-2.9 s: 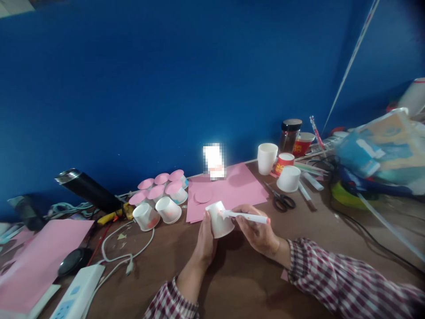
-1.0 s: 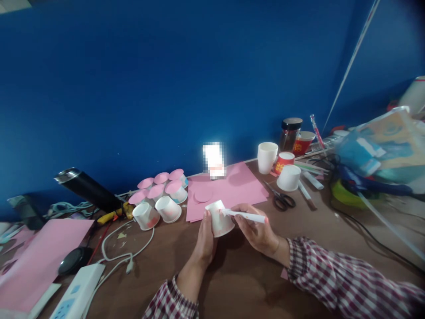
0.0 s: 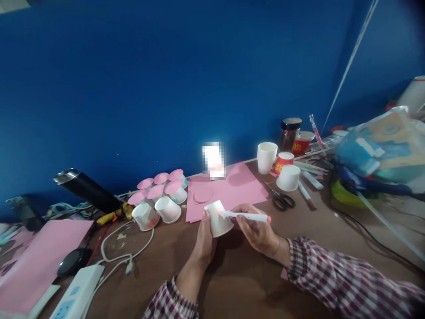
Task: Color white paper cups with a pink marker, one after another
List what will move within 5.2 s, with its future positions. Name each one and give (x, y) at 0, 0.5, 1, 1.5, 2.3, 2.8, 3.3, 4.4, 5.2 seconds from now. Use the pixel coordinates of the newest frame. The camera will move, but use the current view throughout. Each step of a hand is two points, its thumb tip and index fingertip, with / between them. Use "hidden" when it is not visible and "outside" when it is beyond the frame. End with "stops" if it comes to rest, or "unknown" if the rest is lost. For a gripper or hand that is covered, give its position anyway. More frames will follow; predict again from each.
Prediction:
right hand: (237, 215)/(233, 215) (236, 217)/(230, 218) (237, 216)/(231, 215) (237, 215)/(232, 214) (237, 213)/(231, 213) (236, 215)/(231, 215) (238, 212)/(232, 212) (240, 208)/(234, 204) (236, 210)/(229, 204)

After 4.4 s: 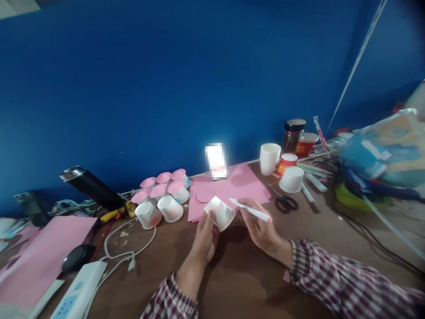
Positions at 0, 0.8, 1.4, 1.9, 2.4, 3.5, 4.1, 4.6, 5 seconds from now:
white paper cup: (220, 214) (215, 208) (214, 205) (213, 203) (216, 203) (219, 206) stops
pink marker with white barrel: (252, 210) (245, 211) (244, 212) (244, 213) (243, 212) stops
left hand: (213, 208)/(218, 204) (221, 217)/(218, 200) (224, 213)/(217, 203) (207, 208)/(213, 199) (216, 211)/(216, 202) (223, 213)/(219, 205) (221, 211)/(218, 203) (225, 215)/(223, 206) (225, 215)/(224, 207)
right hand: (242, 209)/(237, 204) (238, 211)/(232, 204) (238, 212)/(231, 205) (237, 213)/(231, 204) (237, 211)/(230, 204) (236, 211)/(230, 204) (232, 216)/(229, 206) (235, 213)/(229, 206) (235, 214)/(229, 207)

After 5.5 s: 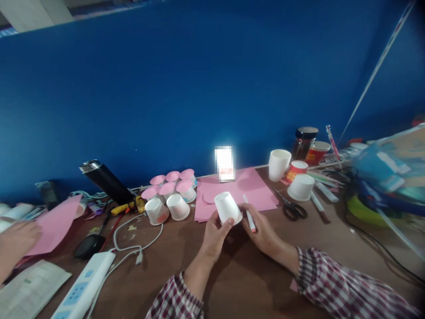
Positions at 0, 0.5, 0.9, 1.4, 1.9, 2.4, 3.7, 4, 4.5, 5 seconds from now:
white paper cup: (228, 208) (228, 208) (228, 209) (228, 208) (225, 207) (226, 210) (225, 209) (226, 209) (222, 208) (217, 208)
pink marker with white barrel: (249, 214) (249, 214) (250, 214) (249, 214) (251, 214) (250, 215) (250, 215) (250, 215) (258, 217) (260, 226)
left hand: (233, 217)/(231, 210) (233, 217)/(231, 210) (233, 217)/(232, 210) (228, 215)/(231, 210) (228, 214)/(229, 208) (233, 218)/(230, 210) (231, 216)/(229, 209) (227, 216)/(228, 208) (225, 213)/(225, 206) (212, 209)/(223, 208)
right hand: (242, 218)/(237, 209) (243, 218)/(237, 209) (242, 217)/(237, 210) (242, 216)/(237, 209) (242, 216)/(238, 211) (243, 218)/(239, 216) (242, 216)/(239, 215) (242, 217)/(239, 215) (252, 216)/(245, 204) (251, 223)/(242, 216)

